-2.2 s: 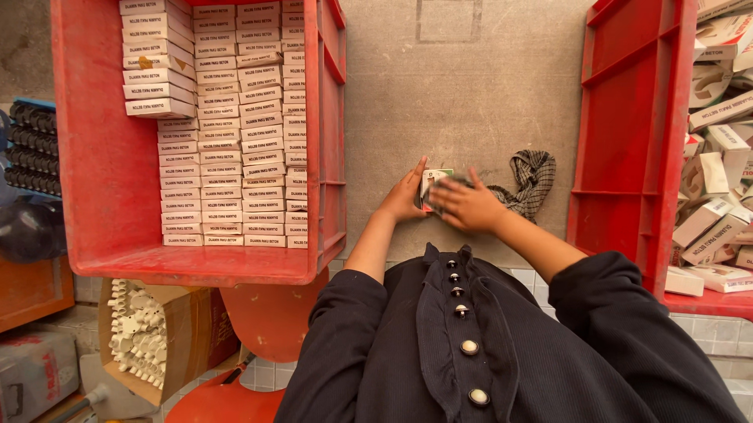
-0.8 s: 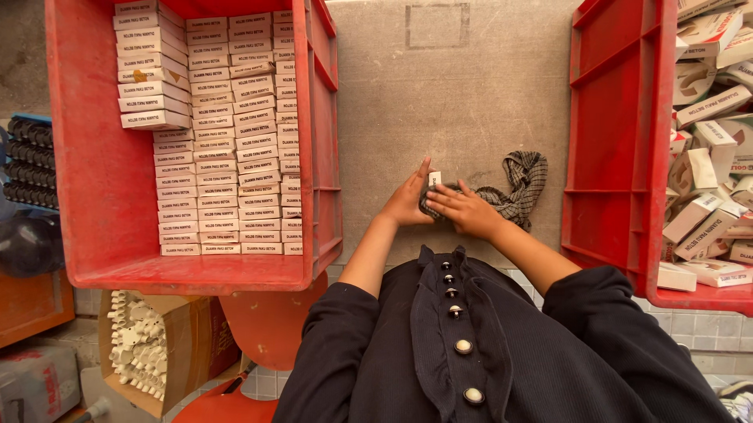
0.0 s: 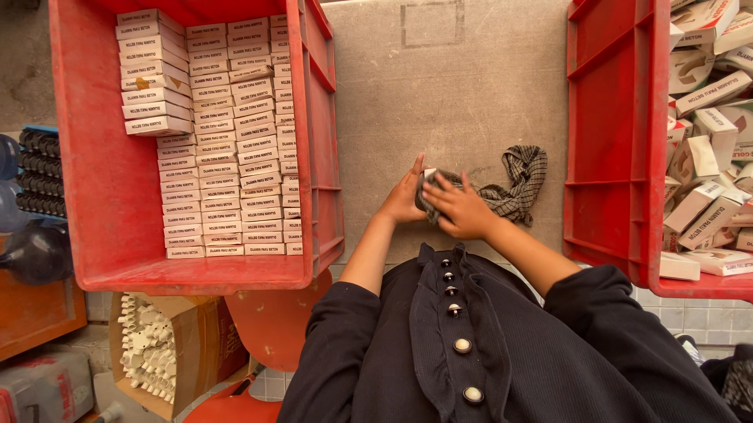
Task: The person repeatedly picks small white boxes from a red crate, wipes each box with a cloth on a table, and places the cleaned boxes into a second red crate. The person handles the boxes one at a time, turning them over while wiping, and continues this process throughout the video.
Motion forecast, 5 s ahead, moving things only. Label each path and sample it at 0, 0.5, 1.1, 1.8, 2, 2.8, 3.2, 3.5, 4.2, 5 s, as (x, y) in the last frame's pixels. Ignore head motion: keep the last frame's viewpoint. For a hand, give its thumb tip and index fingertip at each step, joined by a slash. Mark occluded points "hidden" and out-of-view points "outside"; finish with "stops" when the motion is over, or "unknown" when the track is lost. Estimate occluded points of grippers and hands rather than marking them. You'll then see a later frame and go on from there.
dark checkered cloth: (515, 187) (520, 184) (520, 184) (508, 170) (492, 172) stops
small white printed box: (429, 183) (433, 190) (434, 198) (422, 202) (421, 204) (256, 139) (136, 149) (149, 139) (158, 136) (142, 137)
left hand: (430, 218)/(421, 155) (432, 218)/(423, 154) (435, 220)/(422, 156) (429, 235)/(399, 177) (430, 219)/(389, 173) (261, 194)/(200, 150) (135, 149)/(111, 155) (157, 139)/(139, 145) (150, 138)/(148, 150) (130, 129)/(131, 141)
right hand: (440, 217)/(419, 194) (443, 177)/(437, 167) (435, 185)/(428, 165) (477, 194)/(480, 174) (467, 206)/(469, 195) (314, 162)/(308, 119) (153, 135)/(164, 129) (146, 131)/(165, 129) (169, 121)/(198, 122) (173, 98)/(197, 107)

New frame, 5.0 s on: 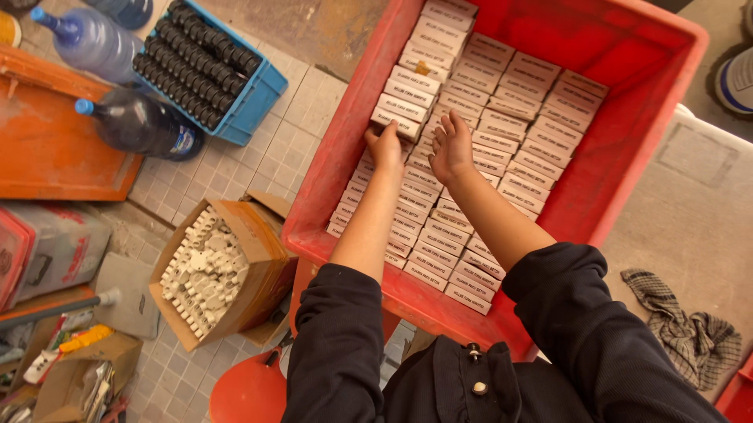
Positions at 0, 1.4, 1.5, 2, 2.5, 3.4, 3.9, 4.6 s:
dark checkered cloth: (688, 334) (688, 334) (688, 334) (688, 334) (688, 334) (688, 334) (713, 357) (702, 370)
small white printed box: hidden outside outside outside outside (692, 326) (595, 325) (608, 333)
left hand: (399, 116)/(378, 119) outside outside outside outside (680, 369)/(674, 295) (566, 346)/(602, 296) (586, 355)/(622, 305)
right hand: (455, 108)/(445, 116) outside outside outside outside (721, 362)/(715, 338) (664, 337)/(666, 300) (610, 331)/(621, 319)

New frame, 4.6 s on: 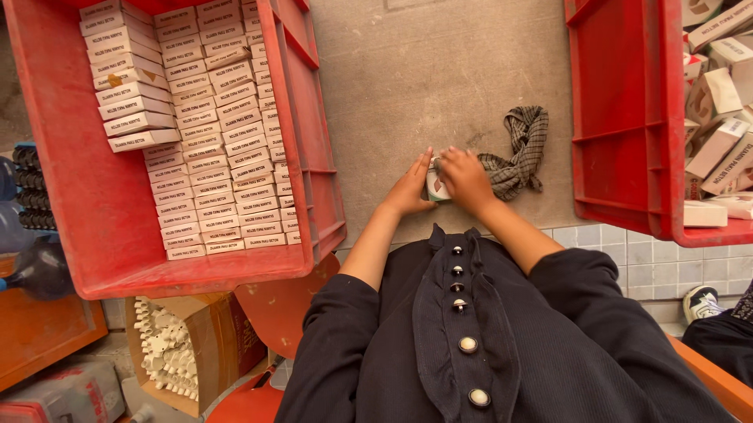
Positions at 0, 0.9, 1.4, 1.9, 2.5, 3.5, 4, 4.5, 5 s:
left hand: (435, 209)/(431, 149) (434, 210)/(430, 148) (431, 209)/(428, 149) (433, 207)/(418, 146) stops
right hand: (437, 177)/(435, 162) (452, 204)/(443, 195) (444, 221)/(432, 201) (437, 207)/(429, 189) (439, 213)/(429, 199) (426, 205)/(418, 186) (434, 185)/(438, 152) (430, 185)/(438, 151) (488, 193)/(470, 184)

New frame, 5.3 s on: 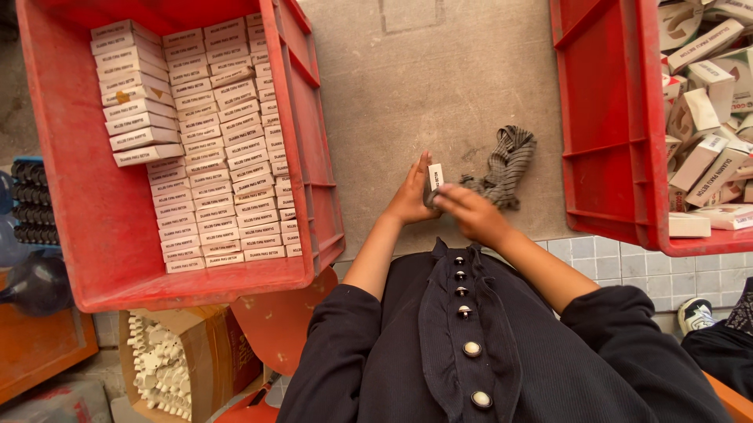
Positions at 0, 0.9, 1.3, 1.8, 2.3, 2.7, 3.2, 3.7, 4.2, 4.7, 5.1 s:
small white printed box: (437, 181) (438, 190) (439, 184) (427, 193) (426, 198) (428, 191) (427, 193) (427, 193) (431, 189) stops
left hand: (438, 212)/(426, 150) (440, 213)/(426, 149) (443, 214)/(429, 146) (427, 220)/(417, 158) (425, 222)/(415, 162) (423, 220)/(414, 162) (422, 223)/(410, 163) (422, 221)/(409, 161) (423, 219)/(409, 161) (424, 219)/(409, 163) (434, 219)/(414, 153)
right hand: (460, 205)/(435, 199) (454, 192)/(427, 174) (460, 176)/(442, 156) (447, 175)/(441, 164) (440, 198)/(425, 180) (448, 224)/(431, 215) (439, 213)/(424, 195) (436, 206)/(422, 188) (446, 212)/(437, 212) (431, 208)/(420, 188) (479, 189)/(472, 178)

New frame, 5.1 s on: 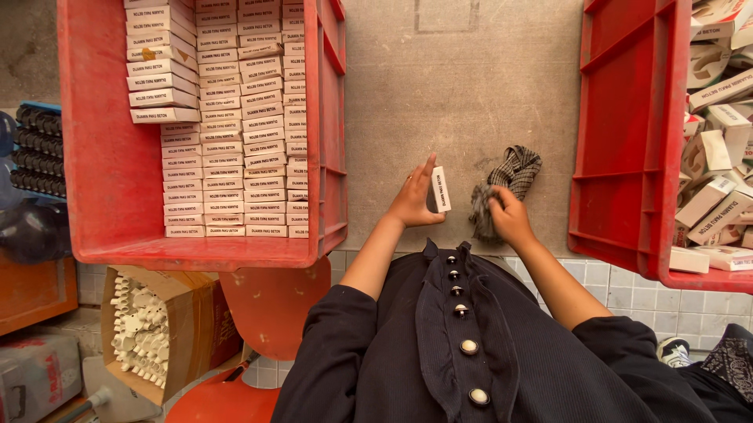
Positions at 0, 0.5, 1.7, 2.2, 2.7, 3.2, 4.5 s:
small white printed box: (439, 189) (443, 198) (425, 195) (418, 181) (233, 137) (172, 130) (172, 125)
left hand: (442, 222)/(432, 155) (442, 222)/(429, 155) (434, 231)/(410, 165) (406, 176)/(400, 162) (180, 172)/(173, 149) (160, 130)/(151, 132) (139, 120)/(154, 137)
right hand: (489, 200)/(484, 188) (450, 185)/(444, 173) (442, 199)/(445, 207) (432, 175)/(437, 186) (256, 154)/(247, 122) (154, 124)/(177, 116) (174, 104)/(205, 109)

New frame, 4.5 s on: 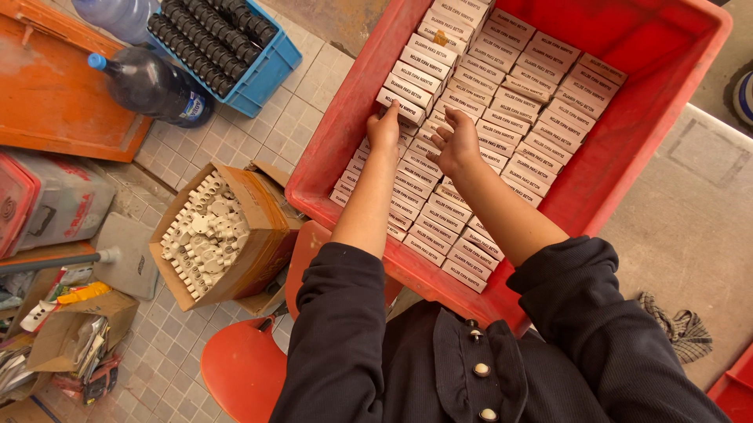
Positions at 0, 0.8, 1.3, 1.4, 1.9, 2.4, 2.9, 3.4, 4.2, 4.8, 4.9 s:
dark checkered cloth: (678, 330) (678, 330) (678, 330) (678, 330) (678, 330) (678, 330) (678, 330) (684, 346) stops
small white printed box: hidden hidden hidden hidden outside outside (685, 320) (597, 304) (588, 301) (600, 300) (600, 300)
left hand: (399, 98)/(383, 110) outside/(739, 223) outside outside outside outside (662, 347)/(698, 287) (575, 325)/(605, 278) (570, 324)/(600, 275) (572, 317)/(600, 266) (570, 318)/(601, 265)
right hand: (447, 108)/(448, 116) outside outside outside outside outside (694, 340)/(705, 313) (618, 329)/(609, 309) (587, 317)/(591, 290) (576, 332)/(568, 305) (588, 341)/(573, 316)

